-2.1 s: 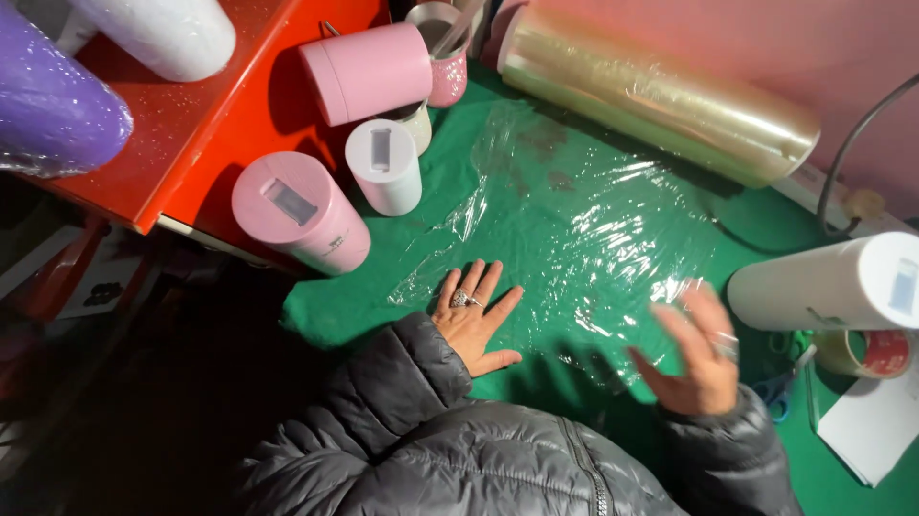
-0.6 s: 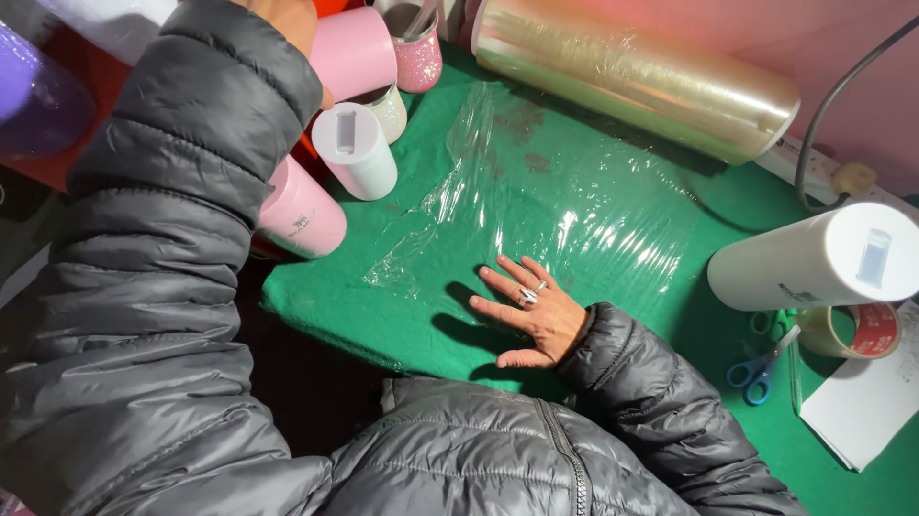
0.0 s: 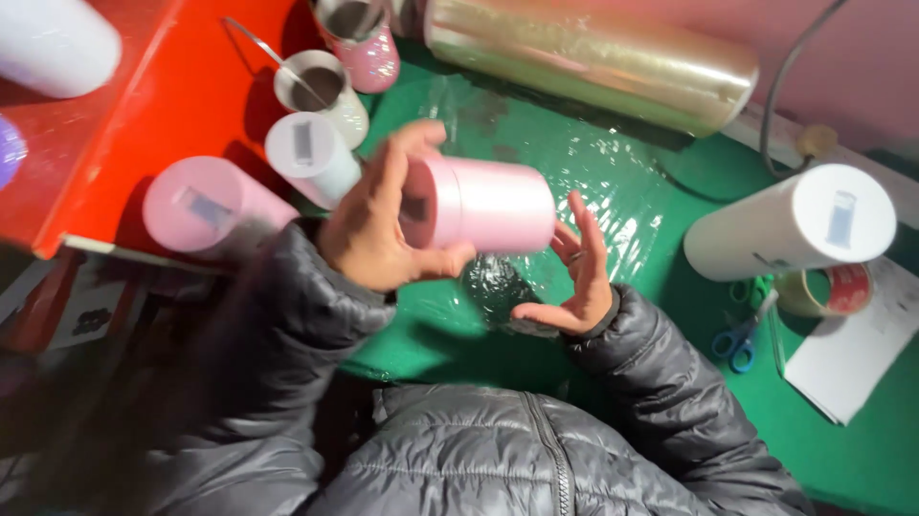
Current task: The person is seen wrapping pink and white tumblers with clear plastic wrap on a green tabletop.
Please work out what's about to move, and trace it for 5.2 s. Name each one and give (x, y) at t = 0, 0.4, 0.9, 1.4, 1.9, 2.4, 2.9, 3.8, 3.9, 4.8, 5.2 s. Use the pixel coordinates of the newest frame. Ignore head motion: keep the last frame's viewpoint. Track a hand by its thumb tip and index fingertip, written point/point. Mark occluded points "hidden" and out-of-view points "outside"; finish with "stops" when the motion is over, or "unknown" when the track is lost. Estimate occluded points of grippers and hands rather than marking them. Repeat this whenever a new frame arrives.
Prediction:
short pink tumbler: (481, 206) (534, 241) (522, 260) (531, 256) (521, 257) (522, 247) stops
clear plastic wrap sheet: (524, 208) (524, 208) (524, 208) (524, 208) (513, 208) (512, 207) (515, 199) (521, 180) stops
left hand: (465, 256)/(431, 128) (495, 264)/(484, 190) (486, 264)/(480, 208) (448, 329)/(450, 315) (450, 350)/(450, 333) (448, 338)/(446, 332) (457, 314)/(457, 308) (489, 234)/(496, 223) stops
right hand: (519, 317)/(576, 212) (598, 253)/(544, 232) (588, 263)/(536, 257) (550, 313)/(581, 238) (541, 304)/(562, 244) (542, 296)/(563, 238) (542, 304)/(553, 234) (514, 324)/(542, 298) (517, 316)/(544, 294) (606, 291)/(611, 277) (651, 259)/(651, 244)

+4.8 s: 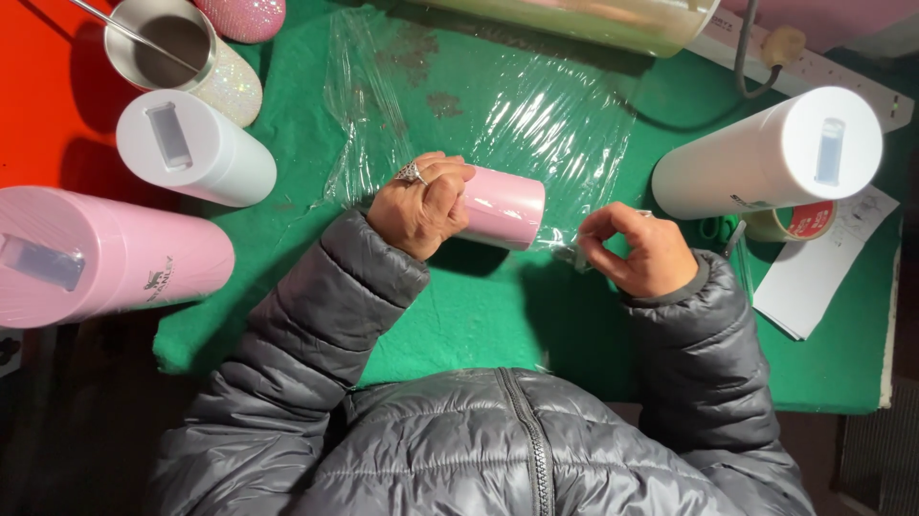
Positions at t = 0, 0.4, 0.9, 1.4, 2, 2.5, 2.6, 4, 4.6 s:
short pink tumbler: (488, 206) (486, 205) (486, 201) (484, 205) (479, 203) (479, 201) (480, 200) (481, 192) (489, 187)
left hand: (454, 195)/(461, 183) (456, 191)/(460, 176) (465, 181)/(462, 169) (463, 189)/(464, 167) (427, 253)/(393, 218) (413, 277)/(411, 271) (406, 264)/(401, 259) (464, 264)/(477, 226) (473, 233)/(489, 163)
right hand: (585, 244)/(589, 229) (632, 207)/(632, 191) (483, 286)/(475, 225) (449, 248)/(485, 157) (482, 210)/(491, 159) (483, 206)/(493, 157) (482, 206)/(492, 157) (484, 193)/(488, 157) (498, 167)/(497, 130)

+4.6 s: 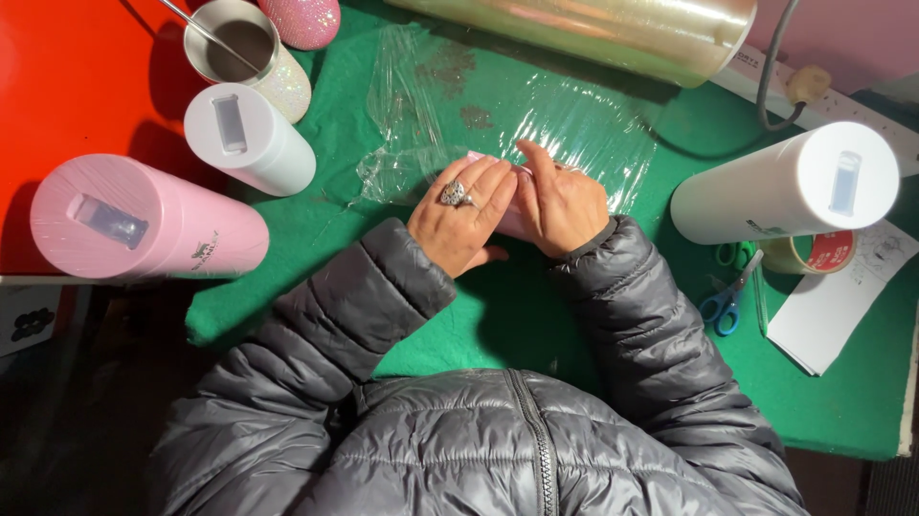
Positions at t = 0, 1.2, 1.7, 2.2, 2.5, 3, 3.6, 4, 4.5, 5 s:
short pink tumbler: (511, 196) (520, 189) (516, 187) (516, 188) (516, 186) (514, 178) (517, 168) stops
left hand: (493, 241)/(513, 173) (488, 219)/(518, 156) (482, 222)/(516, 150) (489, 197)/(516, 150) (482, 199)/(510, 147) (471, 203)/(503, 136) (469, 198)/(494, 126) (499, 196)/(493, 122) (493, 172)/(495, 123) (486, 155)/(494, 121)
right hand: (521, 178)/(523, 142) (505, 219)/(544, 126) (611, 141)/(616, 117) (523, 234)/(523, 146) (529, 228)/(528, 149) (532, 221)/(526, 144) (535, 211)/(542, 142) stops

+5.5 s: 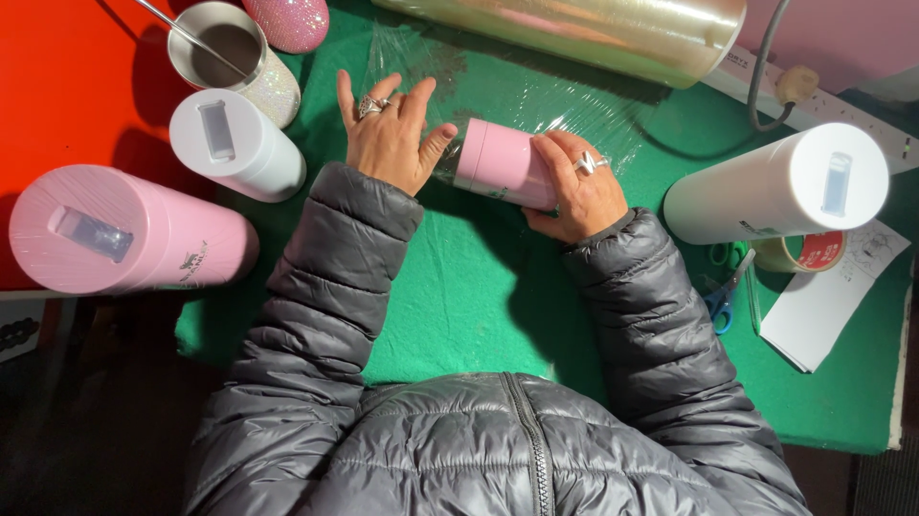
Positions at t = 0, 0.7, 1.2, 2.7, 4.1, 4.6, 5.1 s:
left hand: (458, 127)/(428, 81) (380, 103)/(352, 98) (402, 130)/(379, 137) (396, 141)/(369, 126) (365, 109)/(352, 82) (412, 140)/(349, 83) (431, 157)/(430, 116)

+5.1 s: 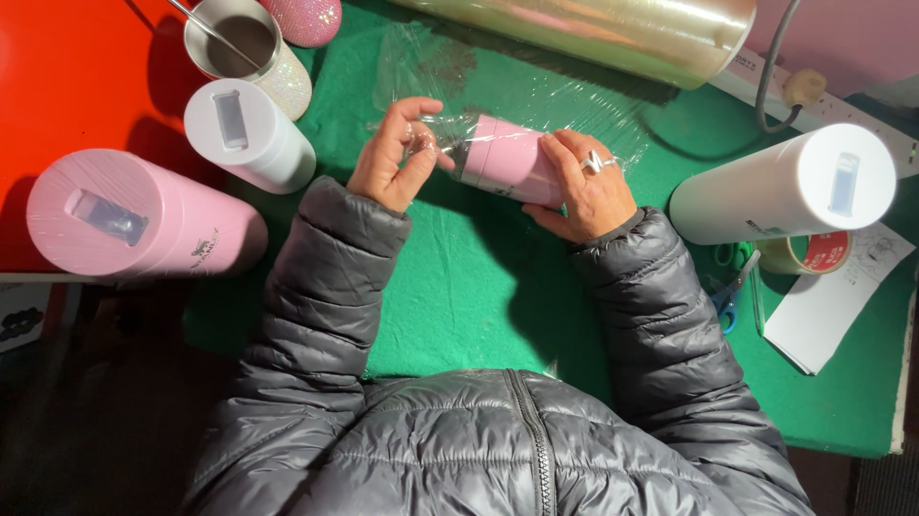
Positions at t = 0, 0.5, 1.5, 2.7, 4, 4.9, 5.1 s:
left hand: (434, 152)/(433, 111) (457, 178)/(448, 102) (470, 208)/(498, 144) (479, 219)/(508, 150) (469, 168)/(480, 136) (413, 72)/(420, 34) (399, 64)/(386, 18)

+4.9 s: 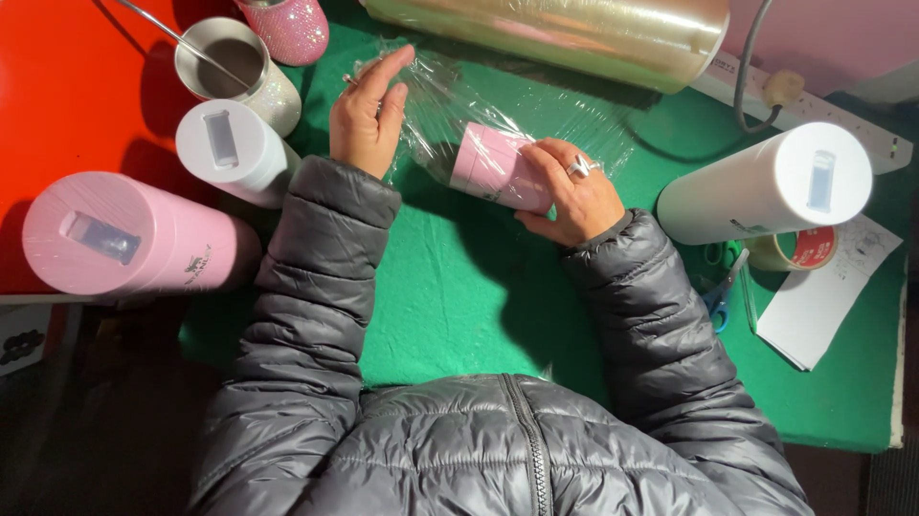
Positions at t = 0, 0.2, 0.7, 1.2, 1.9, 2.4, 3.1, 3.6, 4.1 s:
left hand: (401, 87)/(407, 50) (388, 79)/(374, 35) (506, 226)/(509, 156) (495, 213)/(516, 128) (483, 193)/(508, 118) (478, 189)/(508, 120) (477, 188)/(506, 121) (493, 214)/(500, 144) (479, 219)/(499, 168)
right hand: (524, 216)/(526, 148) (525, 215)/(531, 143) (526, 215)/(536, 140) (526, 213)/(546, 126) (528, 206)/(545, 124) (564, 202)/(574, 127) (646, 162)/(629, 123) (573, 153)/(584, 109) (558, 164)/(565, 115)

